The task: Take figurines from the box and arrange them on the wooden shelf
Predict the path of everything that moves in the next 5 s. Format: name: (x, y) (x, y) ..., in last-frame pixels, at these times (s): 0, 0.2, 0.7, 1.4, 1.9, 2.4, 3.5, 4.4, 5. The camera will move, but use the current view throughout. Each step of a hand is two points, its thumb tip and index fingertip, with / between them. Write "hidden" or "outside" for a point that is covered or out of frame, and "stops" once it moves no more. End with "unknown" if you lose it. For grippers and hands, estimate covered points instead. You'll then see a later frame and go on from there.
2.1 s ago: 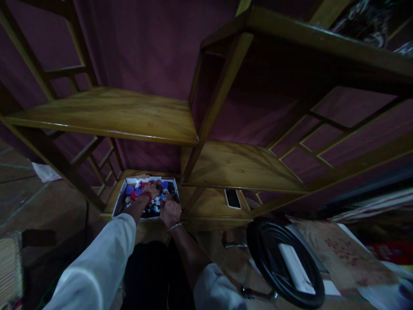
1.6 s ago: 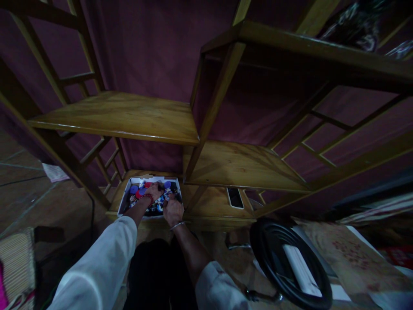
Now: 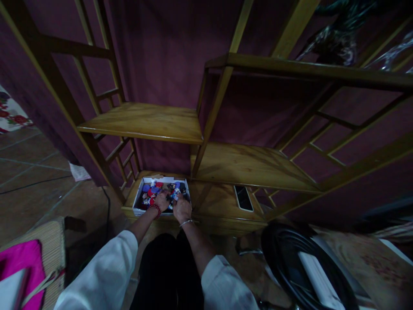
small white and pink figurine: hidden hidden hidden hidden hidden hidden (178, 194) (179, 204) (183, 214)
dark round figurine base: hidden hidden hidden hidden hidden hidden hidden (171, 210) (173, 223)
left hand: (168, 200)/(171, 194) (167, 203)/(170, 196) (170, 208)/(171, 199) (170, 208)/(172, 196) (172, 201)/(169, 198) (172, 203)/(173, 200) (168, 204)/(171, 194) (174, 216)/(176, 200) (176, 235)/(176, 210)
right hand: (176, 201)/(178, 197) (176, 200)/(178, 197) (176, 201)/(178, 197) (176, 200)/(178, 198) (176, 198)/(179, 197) (176, 198)/(178, 196) (178, 197)/(179, 194) (180, 208)/(181, 202) (183, 220)/(183, 212)

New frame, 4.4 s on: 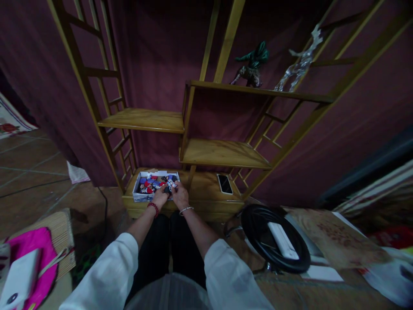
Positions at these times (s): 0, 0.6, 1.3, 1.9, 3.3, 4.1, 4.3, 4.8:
small white and pink figurine: (172, 185) (175, 190) (176, 201) (180, 202) (184, 194) (181, 194) stops
dark round figurine base: (166, 190) (168, 197) (169, 207) (171, 206) (176, 199) (174, 197) stops
left hand: (168, 194)/(169, 184) (170, 205)/(170, 188) (175, 214)/(173, 198) (181, 210)/(173, 203) (180, 205)/(176, 190) (178, 203)/(176, 192) stops
right hand: (173, 187)/(174, 184) (175, 194)/(175, 190) (177, 204)/(179, 199) (181, 202)/(182, 198) (184, 195)/(184, 191) (182, 196)/(182, 190) stops

